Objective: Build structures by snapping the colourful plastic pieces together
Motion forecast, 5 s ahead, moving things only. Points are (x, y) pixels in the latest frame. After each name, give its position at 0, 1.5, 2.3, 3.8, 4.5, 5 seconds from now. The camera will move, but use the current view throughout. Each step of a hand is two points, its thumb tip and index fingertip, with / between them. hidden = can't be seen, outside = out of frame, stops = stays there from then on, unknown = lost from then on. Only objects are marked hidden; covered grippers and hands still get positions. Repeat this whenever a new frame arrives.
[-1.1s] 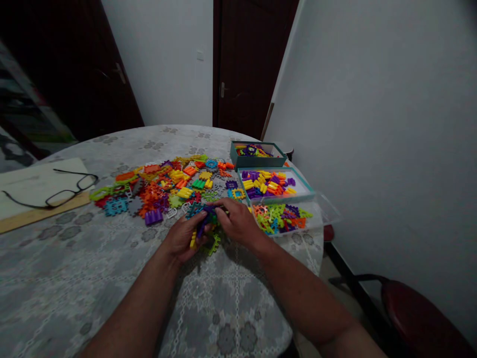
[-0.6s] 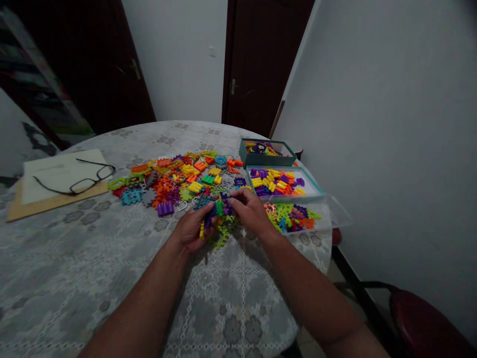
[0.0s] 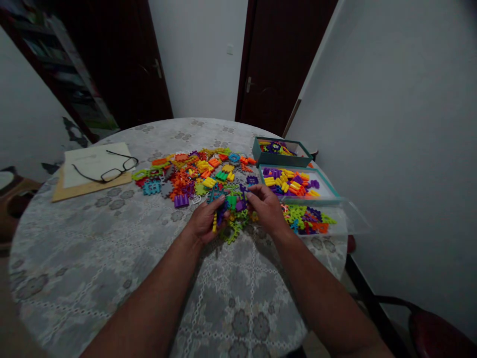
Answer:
bunch of purple, yellow and teal pieces: (219, 217) (220, 212) (217, 207) (224, 213) (220, 206) (225, 207)
left hand: (228, 197)/(228, 195) (223, 196)/(219, 198) unknown
right hand: (246, 195)/(248, 192) (219, 231)/(215, 222) (231, 212)/(229, 210) (232, 221)/(229, 218) (309, 204)/(305, 204) (262, 214)/(254, 199)

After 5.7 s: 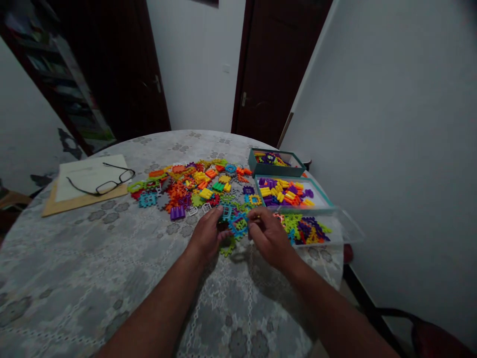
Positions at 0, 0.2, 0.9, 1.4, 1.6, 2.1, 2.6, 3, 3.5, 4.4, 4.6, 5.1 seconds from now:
blue gear piece: (240, 225) (253, 198) hidden hidden hidden hidden hidden hidden hidden hidden hidden hidden
teal square piece: (227, 214) (222, 211) (226, 208) (235, 210) (242, 208) (262, 169) hidden hidden hidden hidden hidden hidden
green ridged block: hidden hidden (224, 216) (228, 229) (228, 224) (223, 212) (223, 211) (234, 216) (298, 187) (297, 198) stops
bunch of mostly lime and yellow pieces: hidden hidden hidden hidden hidden hidden hidden hidden (236, 229) (234, 229) (233, 226) (228, 217)
solid purple square piece: (235, 216) (235, 216) (235, 216) (235, 216) (235, 216) (235, 216) (235, 216) (235, 216) (235, 216) (233, 215) (227, 212) (222, 212)
left hand: (225, 207)/(225, 212) (221, 205)/(220, 210) (226, 208)/(221, 216) (232, 211)/(235, 218) (230, 213)/(233, 214) (231, 212)/(220, 196) (232, 212)/(228, 204) (241, 222)/(237, 211) (226, 214)/(226, 213) (239, 249)/(234, 211) (232, 244)/(231, 213) (217, 224)/(214, 208)
right hand: (251, 223)/(246, 219) (264, 196)/(260, 194) (261, 174)/(259, 173) (241, 208)/(238, 200) (249, 208)/(247, 204) (270, 173)/(268, 169) (260, 174)/(260, 171) (239, 216)/(234, 216) (301, 188)/(299, 187) (245, 245)/(238, 232) (243, 240)/(233, 233) (245, 237)/(237, 232)

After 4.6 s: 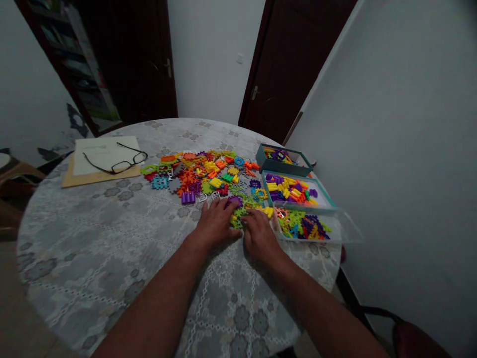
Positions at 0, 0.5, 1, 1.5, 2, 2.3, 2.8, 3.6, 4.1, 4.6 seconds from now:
bunch of mostly lime and yellow pieces: (240, 216) (236, 207) (233, 204) (234, 200) (229, 201) (226, 204) (234, 214) (235, 212) (240, 215) (238, 215)
lime square frame piece: (237, 223) (237, 223) (237, 223) (237, 223) (226, 229) (225, 233) (231, 239) stops
solid purple square piece: (235, 202) (230, 201) (226, 201) (221, 200) (222, 201) (221, 198) (225, 204) (232, 202) stops
left hand: (238, 232)/(238, 204) (225, 212)/(222, 197) (225, 209)/(222, 199) (226, 209)/(219, 197) (226, 206)/(218, 194) (224, 203)/(217, 191) (227, 203)/(221, 193) (233, 206)/(223, 193) (234, 210)/(230, 199) (235, 208)/(231, 198)
right hand: (249, 229)/(240, 222) (251, 227)/(243, 222) (243, 218)/(234, 215) (245, 193)/(251, 191) (235, 201)/(233, 201) (232, 202)/(227, 200) (247, 203)/(243, 196) (247, 204)/(242, 200) (254, 202)/(253, 198) (245, 204)/(242, 200)

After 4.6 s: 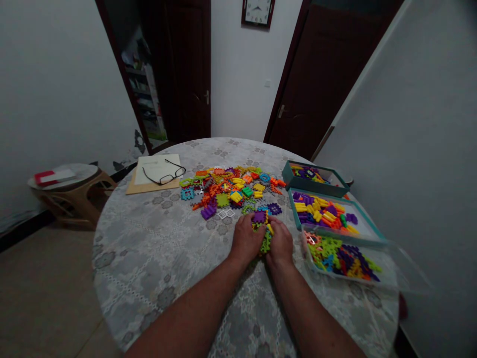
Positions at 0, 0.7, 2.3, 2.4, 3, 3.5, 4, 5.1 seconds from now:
bunch of mostly lime and yellow pieces: (264, 233) (266, 232) (262, 228) (260, 226) (255, 220) (263, 223) (268, 226) (267, 226)
yellow ridged block: hidden hidden hidden hidden hidden (257, 247) (266, 251) (266, 251)
solid purple square piece: (259, 217) (261, 214) (246, 211) (245, 210) (245, 206) (250, 213) (260, 220) (261, 225)
left hand: (261, 225)/(257, 214) (265, 220)/(258, 210) (259, 208)/(250, 209) (256, 206)/(248, 209) (243, 201)/(245, 211) (254, 212)/(249, 211) (264, 225)/(262, 211) (270, 224)/(264, 218)

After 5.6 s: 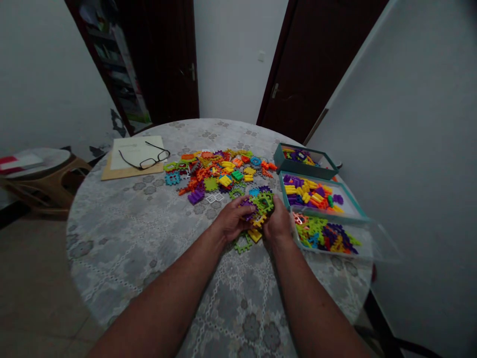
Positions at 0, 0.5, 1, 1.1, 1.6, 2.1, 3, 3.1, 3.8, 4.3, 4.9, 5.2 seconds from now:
bunch of mostly lime and yellow pieces: (259, 210) (258, 212) (248, 205) (247, 203) (249, 202) (248, 201) (251, 208) (251, 209) (249, 204) (249, 203) (251, 209) (256, 214)
yellow ridged block: hidden hidden (271, 203) (271, 202) (276, 201) (328, 185) hidden hidden hidden hidden hidden hidden
light blue gear piece: hidden hidden hidden hidden hidden hidden (266, 203) (268, 205) (278, 206) (295, 152) stops
solid purple square piece: (248, 209) (249, 213) (239, 205) (236, 203) (235, 199) (236, 199) (241, 206) (241, 207) (241, 203) (239, 204) (243, 208) (248, 213)
left hand: (257, 209)/(254, 198) (259, 212)/(258, 203) (245, 198)/(244, 194) (242, 195)/(242, 191) (241, 195)/(239, 190) (243, 196)/(241, 191) (248, 204)/(251, 199) (248, 204)/(251, 198) (249, 202)/(246, 198) (246, 200)/(242, 197) (253, 205)/(251, 198) (258, 211)/(257, 204)
right hand: (274, 194)/(264, 195) (266, 196)/(264, 200) (278, 201)/(273, 194) (273, 202)/(273, 194) (271, 199)/(269, 196) (324, 188)/(321, 176) (266, 207)/(266, 202) (270, 207)/(270, 198) (285, 205)/(286, 204) (296, 158)/(297, 155) (262, 199)/(258, 194) (268, 200)/(266, 198)

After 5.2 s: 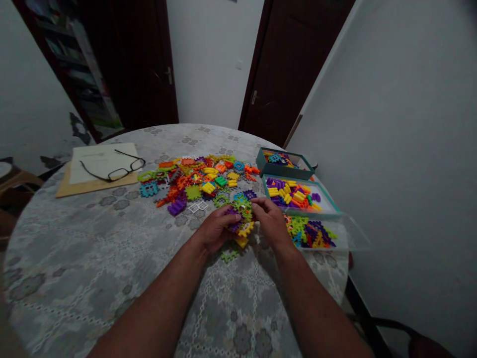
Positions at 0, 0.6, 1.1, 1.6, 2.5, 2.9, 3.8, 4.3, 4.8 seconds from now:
bunch of mostly lime and yellow pieces: (241, 220) (243, 220) (240, 220) (239, 220) (239, 221) (238, 219) (239, 233) (237, 221) (238, 214)
lime gear piece: (245, 207) (248, 207) (275, 178) (271, 182) (263, 189) hidden hidden hidden hidden
solid purple square piece: (233, 220) (234, 219) (232, 219) (231, 219) (232, 215) (231, 215) (242, 218) (260, 207) (275, 177)
left hand: (243, 218)/(242, 210) (243, 218)/(242, 211) (242, 216)/(238, 213) (241, 216)/(240, 210) (241, 212)/(239, 211) (239, 210)/(239, 210) (241, 206)/(246, 217) (235, 205)/(240, 210) (237, 213)/(234, 205)
right hand: (252, 205)/(250, 203) (252, 208)/(252, 204) (282, 177)/(281, 175) (263, 183)/(261, 183) (270, 190)/(268, 187) (282, 164)/(283, 159) (247, 215)/(246, 210) (265, 209)/(265, 206) (280, 178)/(276, 172)

